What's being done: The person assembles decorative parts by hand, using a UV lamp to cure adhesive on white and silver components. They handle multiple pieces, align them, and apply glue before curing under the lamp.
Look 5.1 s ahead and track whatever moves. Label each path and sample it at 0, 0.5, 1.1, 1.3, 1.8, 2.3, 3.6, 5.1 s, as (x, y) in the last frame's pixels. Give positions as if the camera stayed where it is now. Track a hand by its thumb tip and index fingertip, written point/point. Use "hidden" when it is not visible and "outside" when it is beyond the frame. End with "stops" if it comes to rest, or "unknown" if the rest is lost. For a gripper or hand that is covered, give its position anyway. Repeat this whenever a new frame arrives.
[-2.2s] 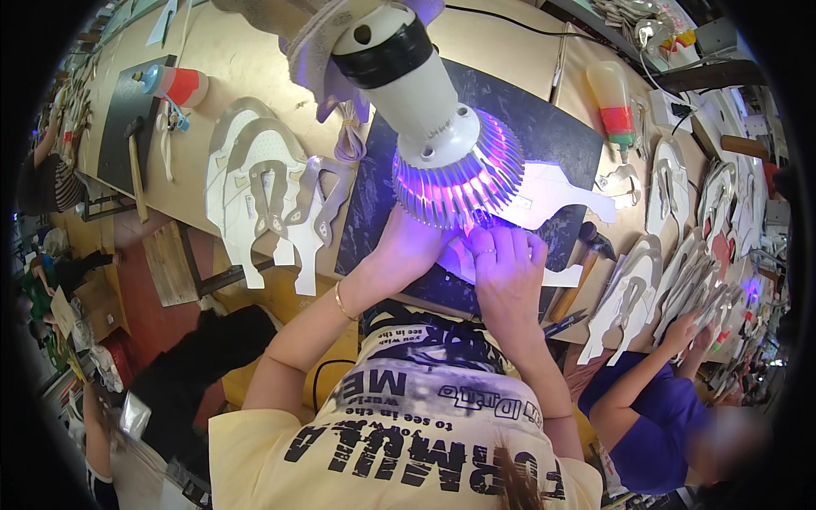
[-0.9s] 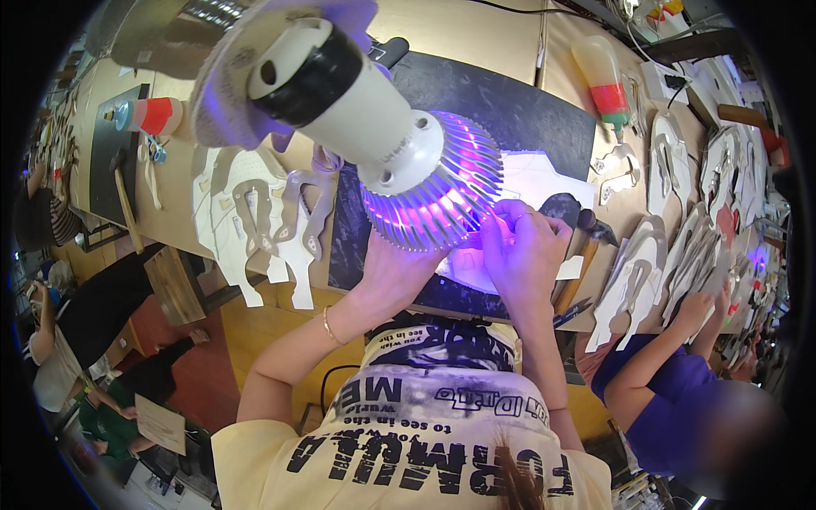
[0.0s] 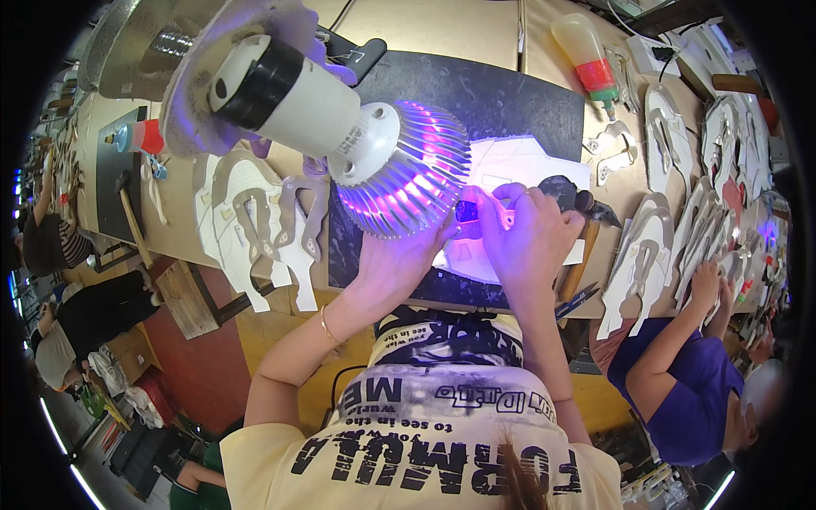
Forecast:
U-shaped silver trim piece: (482, 214) (497, 214) (500, 213) (499, 214) (493, 210) (497, 211) (493, 211) (486, 203)
left hand: (447, 232)/(456, 188) (451, 234)/(469, 196) (434, 234)/(468, 200) (440, 235)/(476, 197) (439, 234)/(481, 200) (438, 236)/(478, 194) (465, 231)/(496, 198) (424, 218)/(407, 167)
right hand: (485, 197)/(502, 198) (489, 199)/(501, 202) (486, 204)/(499, 204) (500, 215)/(515, 209) (505, 207)/(513, 203) (516, 214)/(526, 207) (507, 216)/(514, 189) (573, 238)/(599, 227)

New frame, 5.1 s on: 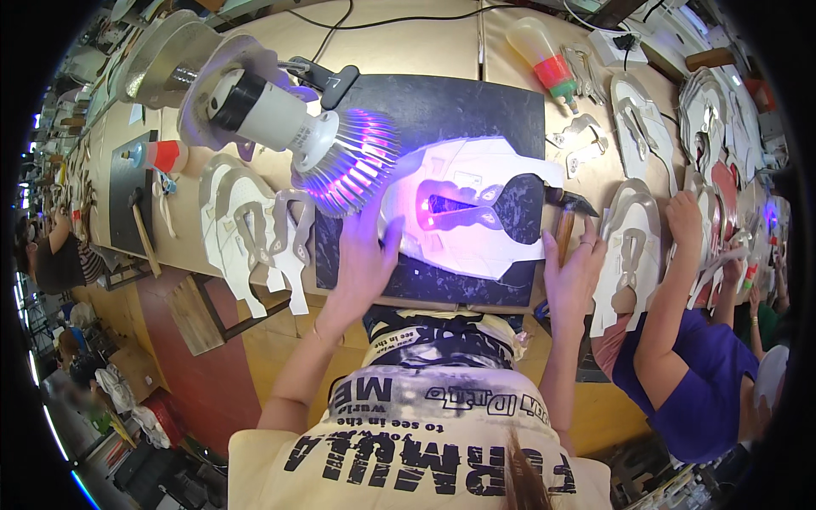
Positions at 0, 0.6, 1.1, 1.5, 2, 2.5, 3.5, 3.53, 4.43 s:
white shoe upper with silver edging: (459, 207) (465, 192) (457, 198) (454, 206) (459, 199) (467, 198) outside outside outside
U-shaped silver trim piece: (456, 209) (456, 209) (456, 209) (456, 209) (456, 209) (456, 209) outside outside outside
wooden-handled hammer: (565, 227) (533, 208) (510, 189) (465, 195) (500, 222) (560, 212) (605, 227) stops
left hand: (402, 222)/(382, 175) (492, 231)/(488, 177) (407, 241)/(373, 199) (411, 236)/(381, 200) (412, 235)/(382, 197) (406, 231)/(392, 195) (418, 254)/(409, 224) (419, 254)/(410, 224) (422, 248)/(417, 221)
right hand: (552, 234)/(578, 220) (533, 222)/(537, 191) (504, 222)/(495, 173) (473, 219)/(455, 170) (503, 249)/(496, 204) (545, 236)/(562, 199) (527, 28)/(525, 23) (528, 11)/(524, 6) outside

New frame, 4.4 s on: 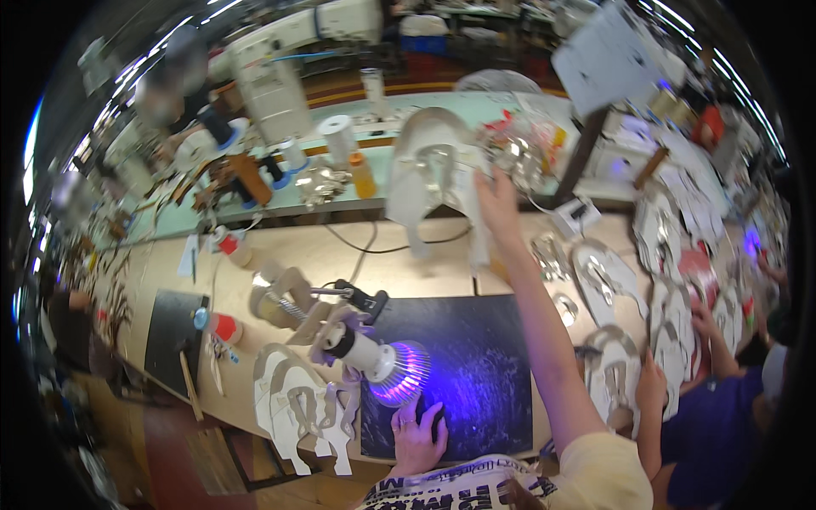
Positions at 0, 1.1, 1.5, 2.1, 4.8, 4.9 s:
white shoe upper with silver edging: (437, 170) (426, 217) stops
U-shaped silver trim piece: (437, 172) (425, 212) stops
stack of white and silver shoe uppers: (612, 372) (612, 372) (606, 377) (607, 375) (621, 383) (640, 381)
left hand: (443, 422)/(438, 403) (424, 416)/(426, 399) (424, 418)/(426, 400) (501, 401)/(505, 374) unknown
right hand: (473, 174)/(480, 165) (622, 349)/(623, 333) (624, 349)/(625, 336) (606, 339)/(613, 325) (638, 350)/(649, 345) (666, 361)/(674, 356)

